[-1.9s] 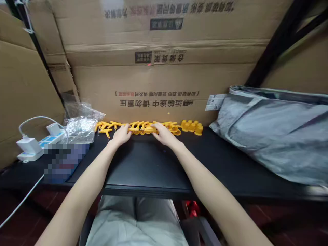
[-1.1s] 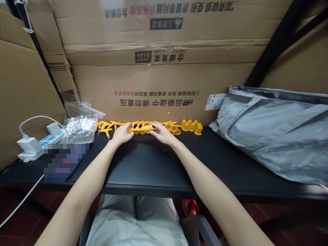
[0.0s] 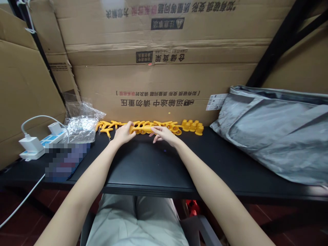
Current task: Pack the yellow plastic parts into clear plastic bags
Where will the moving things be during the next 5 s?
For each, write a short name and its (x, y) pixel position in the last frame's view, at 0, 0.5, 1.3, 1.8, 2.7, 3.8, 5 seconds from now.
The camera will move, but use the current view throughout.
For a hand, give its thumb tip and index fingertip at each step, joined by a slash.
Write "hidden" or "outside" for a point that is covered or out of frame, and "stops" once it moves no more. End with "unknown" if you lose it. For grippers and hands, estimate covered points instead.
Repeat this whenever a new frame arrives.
right hand: (150, 127)/(149, 130) (152, 124)/(150, 128) (151, 126)/(151, 122) (151, 127)/(150, 126) (151, 128)/(150, 124) (151, 127)/(149, 127) (152, 128)/(150, 127)

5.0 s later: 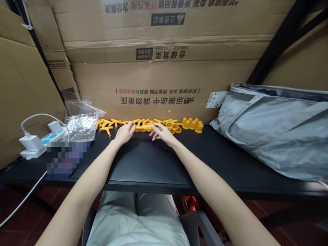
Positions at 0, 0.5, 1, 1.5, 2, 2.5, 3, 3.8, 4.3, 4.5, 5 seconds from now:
yellow Y-shaped plastic stem: (138, 127) (137, 127) (137, 127) (138, 127) (139, 127) (153, 114) (155, 119) (160, 120) stops
yellow plastic cone cap: (148, 127) (147, 127) (147, 127) (147, 127) (149, 127) (162, 117) (165, 120) (170, 124) stops
yellow plastic cone cap: hidden hidden hidden hidden hidden hidden hidden hidden (185, 129) (187, 131) (188, 138)
left hand: (135, 126)/(135, 126) (134, 125)/(135, 126) (134, 125)/(135, 126) (135, 125)/(135, 126) (136, 126)/(137, 125) (135, 126)/(134, 125) (136, 127)/(135, 128) (136, 128)/(134, 133) (136, 129)/(134, 134) (133, 129)/(132, 133) (124, 130)/(125, 130)
right hand: (152, 126)/(150, 125) (151, 127)/(150, 125) (151, 126)/(150, 126) (150, 125)/(151, 129) (152, 123)/(151, 126) (158, 118)/(162, 115) (158, 127)/(155, 122) (184, 120)/(182, 114) (185, 125)/(185, 121) (184, 126)/(187, 122) (178, 135)/(185, 133)

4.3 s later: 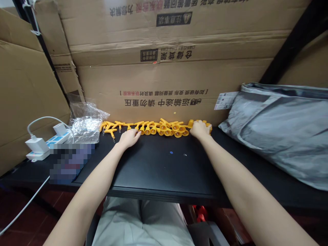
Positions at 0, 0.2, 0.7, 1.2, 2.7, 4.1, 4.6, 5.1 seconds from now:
yellow Y-shaped plastic stem: (111, 131) (111, 131) (111, 131) hidden (109, 125) (143, 133) stops
yellow plastic cone cap: (192, 132) (193, 134) (196, 141) (168, 132) (162, 130) (156, 130) stops
left hand: (140, 132)/(138, 137) (138, 132)/(136, 136) (128, 132)/(129, 133) (117, 136)/(116, 131) (118, 131)/(117, 127) (140, 135)/(142, 132) (138, 135)/(140, 131) (138, 135)/(140, 131)
right hand: (192, 128)/(192, 124) (190, 129)/(193, 125) (185, 139)/(192, 136) (167, 132)/(171, 131) (162, 134)/(161, 131) (158, 134)/(153, 129) (158, 134)/(158, 128) (157, 129)/(158, 131)

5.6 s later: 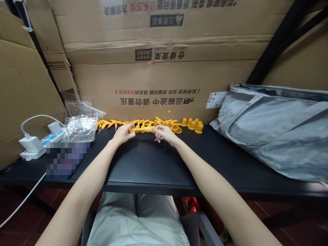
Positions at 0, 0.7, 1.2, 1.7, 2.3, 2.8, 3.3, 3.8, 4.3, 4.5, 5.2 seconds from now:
right hand: (151, 127)/(155, 132) (152, 125)/(153, 131) (151, 128)/(152, 128) (152, 129)/(151, 123) (151, 128)/(149, 125) (151, 126)/(152, 130) (152, 122)/(153, 132) (150, 129)/(152, 127) (152, 123)/(155, 131) (152, 122)/(153, 130) (150, 124)/(151, 127)

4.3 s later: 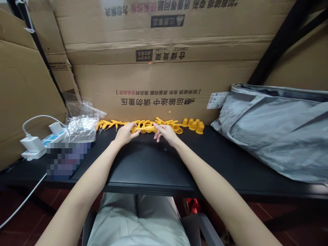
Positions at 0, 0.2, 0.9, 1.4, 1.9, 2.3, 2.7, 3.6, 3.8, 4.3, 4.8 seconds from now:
yellow Y-shaped plastic stem: (139, 128) (139, 128) (139, 127) (140, 126) (144, 114) (146, 119) stops
yellow plastic cone cap: (150, 128) (150, 128) (149, 127) (152, 125) (153, 120) hidden hidden (153, 126) stops
left hand: (139, 130)/(137, 127) (139, 130)/(137, 127) (138, 129)/(136, 127) (137, 128)/(135, 121) (131, 125)/(130, 125) (130, 125)/(130, 127) (131, 126)/(130, 127) (120, 126)/(116, 124) (117, 128)/(110, 126) (115, 131)/(109, 130) (116, 131)/(110, 130)
right hand: (153, 123)/(156, 131) (152, 123)/(153, 130) (151, 125)/(151, 127) (154, 121)/(154, 123) (150, 122)/(150, 117) (151, 126)/(147, 123) (153, 127)/(148, 123) (162, 126)/(161, 120) (165, 128)/(164, 123) (164, 128)/(162, 124) (163, 129)/(161, 125)

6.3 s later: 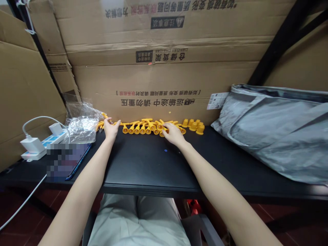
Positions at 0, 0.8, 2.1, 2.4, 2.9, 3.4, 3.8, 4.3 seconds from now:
yellow Y-shaped plastic stem: (108, 120) (122, 133) (125, 134) (124, 129) (124, 127) (129, 129) (131, 129) (133, 131)
yellow plastic cone cap: (200, 129) hidden (203, 128) (200, 130) (201, 120) (156, 114) (149, 128) (151, 130)
left hand: (118, 121)/(112, 118) (123, 124)/(123, 126) (126, 131)/(123, 134) (125, 128)/(123, 131) (125, 128)/(124, 127) (129, 129)/(127, 127) (130, 131)/(130, 129) (129, 132)/(130, 129)
right hand: (163, 130)/(161, 126) (190, 125)/(190, 121) (197, 132)/(198, 130) (198, 133)/(198, 131) (196, 122)/(201, 117) (157, 119)/(157, 112) (153, 132)/(149, 126) (155, 133)/(150, 126)

